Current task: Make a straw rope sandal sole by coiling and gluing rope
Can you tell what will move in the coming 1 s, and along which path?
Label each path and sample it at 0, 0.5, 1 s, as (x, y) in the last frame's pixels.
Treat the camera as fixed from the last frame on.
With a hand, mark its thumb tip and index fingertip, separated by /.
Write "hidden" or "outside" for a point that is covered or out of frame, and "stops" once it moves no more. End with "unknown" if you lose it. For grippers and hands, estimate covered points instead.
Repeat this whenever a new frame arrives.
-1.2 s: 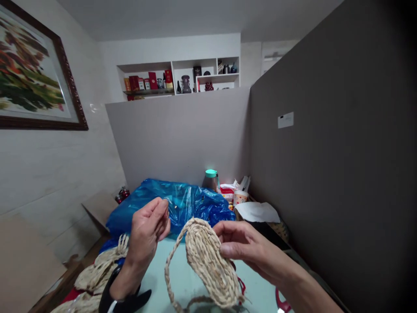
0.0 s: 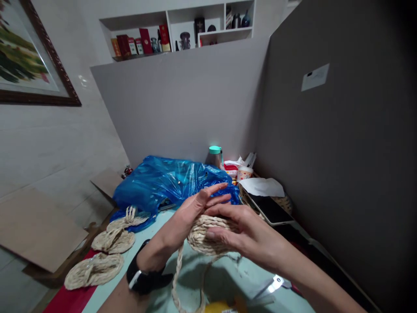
left hand: (205, 186)/(228, 186) (197, 181)/(229, 180) (201, 183)/(231, 179)
right hand: (205, 232)/(202, 225) (202, 235)/(206, 217) (205, 231)/(211, 215)

